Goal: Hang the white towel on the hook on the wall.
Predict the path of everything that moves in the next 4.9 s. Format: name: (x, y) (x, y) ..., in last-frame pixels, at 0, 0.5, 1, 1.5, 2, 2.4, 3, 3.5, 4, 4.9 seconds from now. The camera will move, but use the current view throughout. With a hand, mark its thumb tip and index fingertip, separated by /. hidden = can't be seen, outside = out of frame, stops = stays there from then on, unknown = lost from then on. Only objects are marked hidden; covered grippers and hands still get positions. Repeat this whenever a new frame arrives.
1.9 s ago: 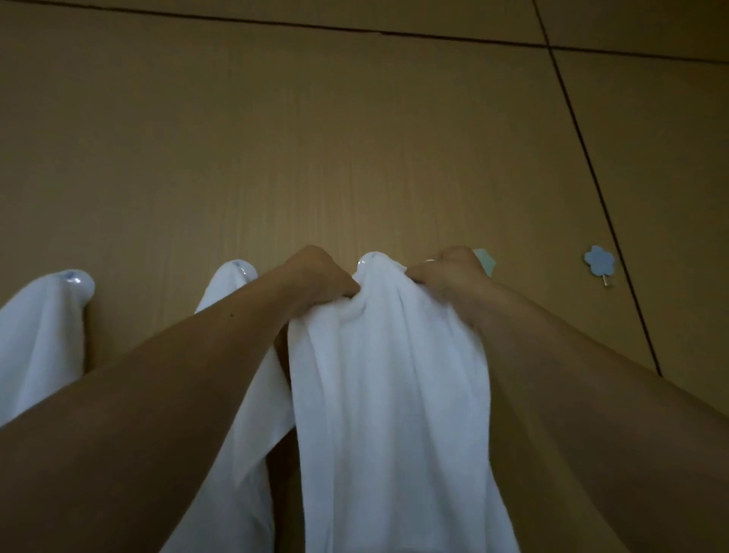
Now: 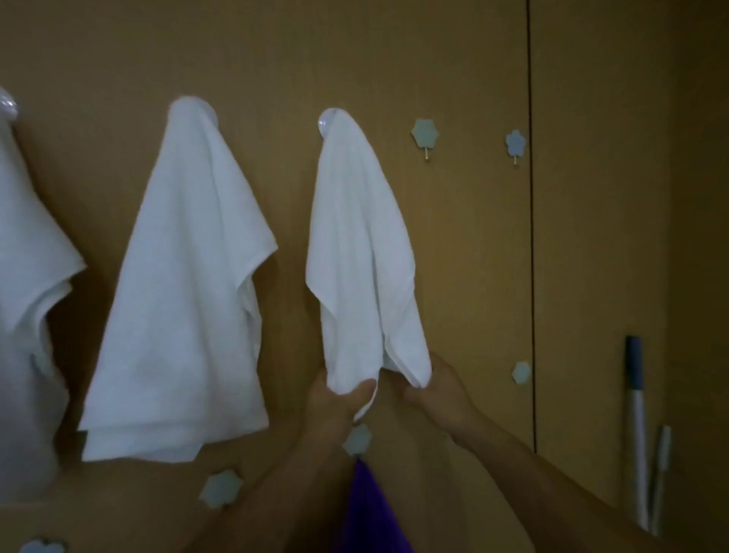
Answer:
right hand: (400, 390)/(401, 371) outside/(521, 546) unknown

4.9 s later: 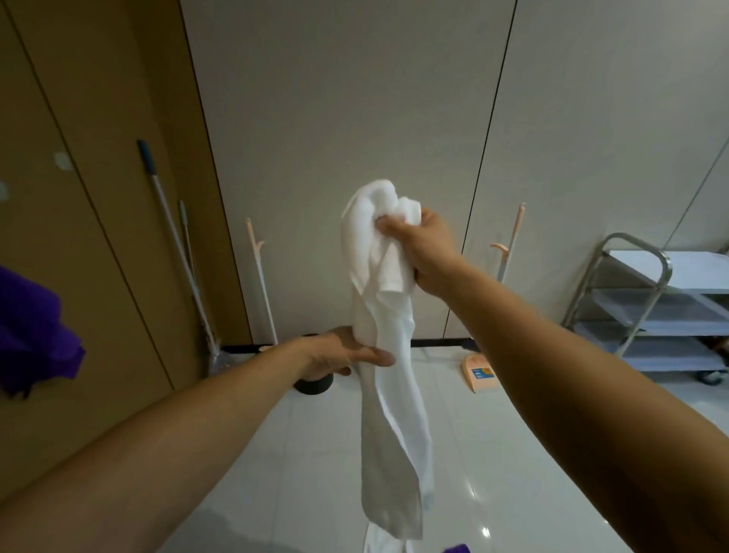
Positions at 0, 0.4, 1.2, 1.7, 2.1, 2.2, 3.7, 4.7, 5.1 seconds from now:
white towel: (387, 348) (384, 377) (397, 370) (368, 380) (367, 402) (366, 384) (354, 397) (222, 289) (174, 265)
left hand: (396, 358)/(387, 338) (379, 293)/(382, 294) (290, 322)/(287, 322) (301, 321)/(300, 322) (276, 312)/(276, 318) (267, 305)/(269, 310) (280, 345)/(272, 350) (117, 228)/(109, 232) (74, 175)/(81, 177)
right hand: (377, 227)/(383, 221) (390, 251)/(397, 276) (462, 259)/(463, 270) (470, 292)/(472, 307) (457, 322)/(462, 332) (464, 313)/(471, 327) (409, 318)/(421, 319) (270, 209)/(267, 203) (175, 186)/(186, 189)

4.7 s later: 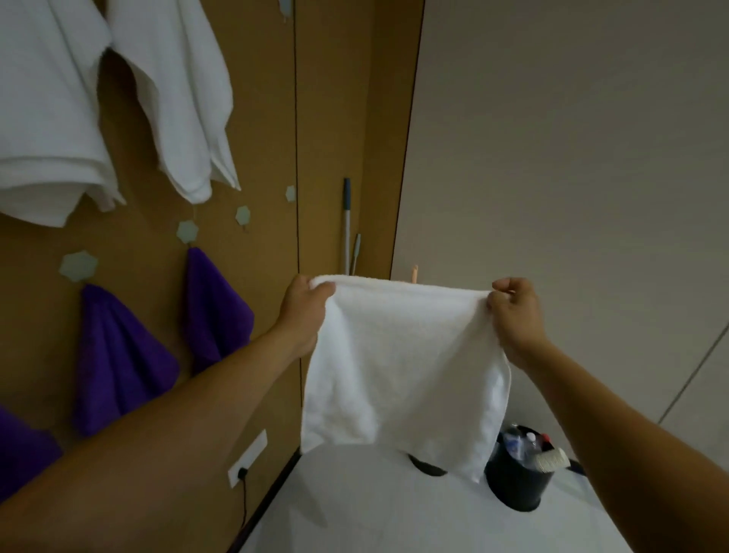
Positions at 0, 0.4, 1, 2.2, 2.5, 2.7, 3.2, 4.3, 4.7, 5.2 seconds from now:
white towel: (404, 371) (361, 316) (333, 228) (218, 111) (227, 113) (224, 113) (224, 116) (245, 123) (243, 112) (243, 112)
left hand: (331, 283)/(323, 287) (309, 220)/(313, 222) (312, 141)/(291, 142) outside (212, 6)/(206, 4) (216, 6)/outside outside (246, 129)/(244, 136) (260, 232)/(266, 242) (360, 314)/(351, 320)
right hand: (495, 296)/(493, 287) (391, 245)/(399, 248) (350, 156)/(350, 165) outside outside/(241, 5) outside outside/(221, 2) (266, 135)/(257, 132) (299, 228)/(300, 224) (390, 311)/(393, 310)

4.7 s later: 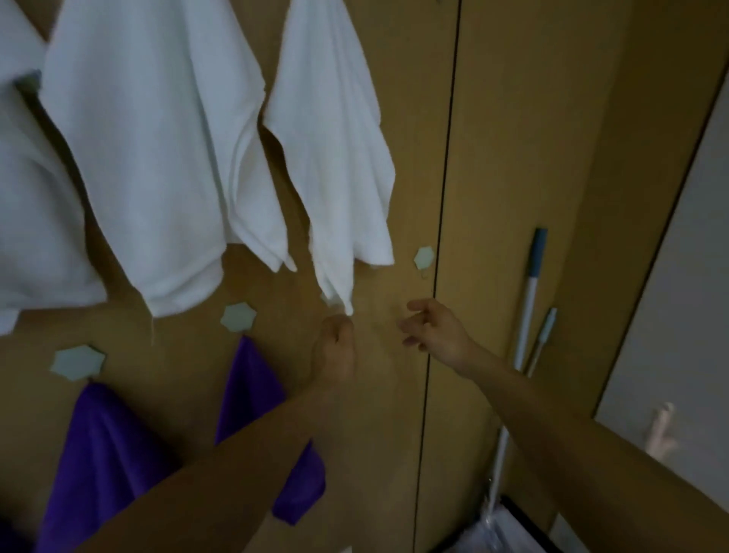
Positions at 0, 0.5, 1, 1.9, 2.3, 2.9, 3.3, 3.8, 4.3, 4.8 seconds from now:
left hand: (339, 320)/(350, 333) (487, 511)/(469, 508) outside unknown
right hand: (399, 324)/(409, 312) (558, 550)/(571, 536) outside unknown

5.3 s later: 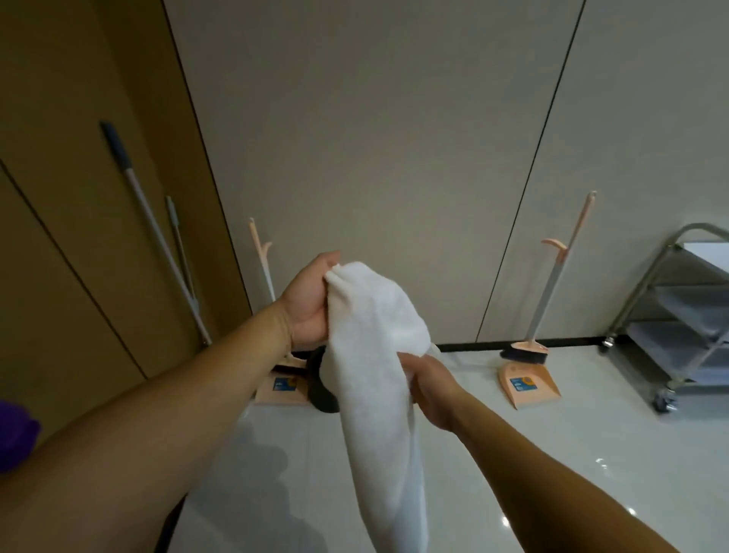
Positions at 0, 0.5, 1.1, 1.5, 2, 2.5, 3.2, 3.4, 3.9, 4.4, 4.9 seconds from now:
white towel: (376, 393) (397, 323) (396, 357) (345, 315) (336, 288) (323, 296) (320, 281) (319, 283) (292, 291) (231, 274) (159, 231)
left hand: (347, 261)/(373, 280) (322, 270)/(339, 287) (336, 320)/(333, 318) (292, 276)/(299, 284) (247, 252)/(250, 258) (237, 248)/(232, 255) (223, 243)/(228, 236) (221, 246)/(224, 238) (195, 264)/(188, 259) (150, 244)/(110, 256) (53, 164)/(51, 161)
right hand: (392, 359)/(386, 351) (436, 288)/(425, 302) (432, 259)/(415, 271) (412, 254)/(406, 258) (392, 239)/(390, 250) (385, 225)/(380, 234) (381, 213)/(382, 209) (379, 208)/(376, 211) (328, 224)/(332, 230) (258, 208)/(269, 209) (184, 148)/(185, 144)

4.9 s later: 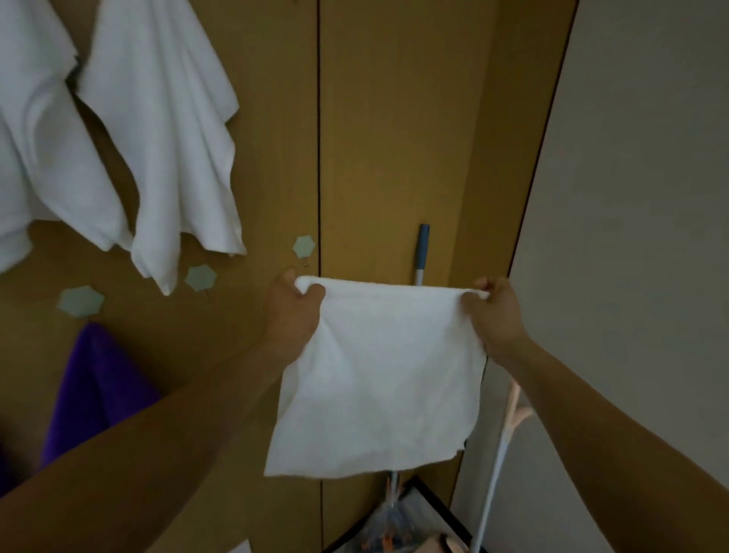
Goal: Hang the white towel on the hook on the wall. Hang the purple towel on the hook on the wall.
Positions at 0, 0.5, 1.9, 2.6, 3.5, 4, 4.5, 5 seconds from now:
white towel: (382, 376) (373, 328) (305, 146) (311, 143) (315, 165) (304, 138) (304, 138) hidden
left hand: (316, 281)/(315, 279) (364, 241)/(340, 238) (296, 14)/outside (303, 1)/(308, 21) (324, 117)/(307, 122) (310, 296)/(303, 304) outside unknown
right hand: (467, 293)/(471, 288) (394, 231)/(394, 234) (314, 8)/outside (317, 19)/(307, 26) (319, 133)/(319, 131) (327, 287)/(336, 288) (273, 502)/(273, 477) outside

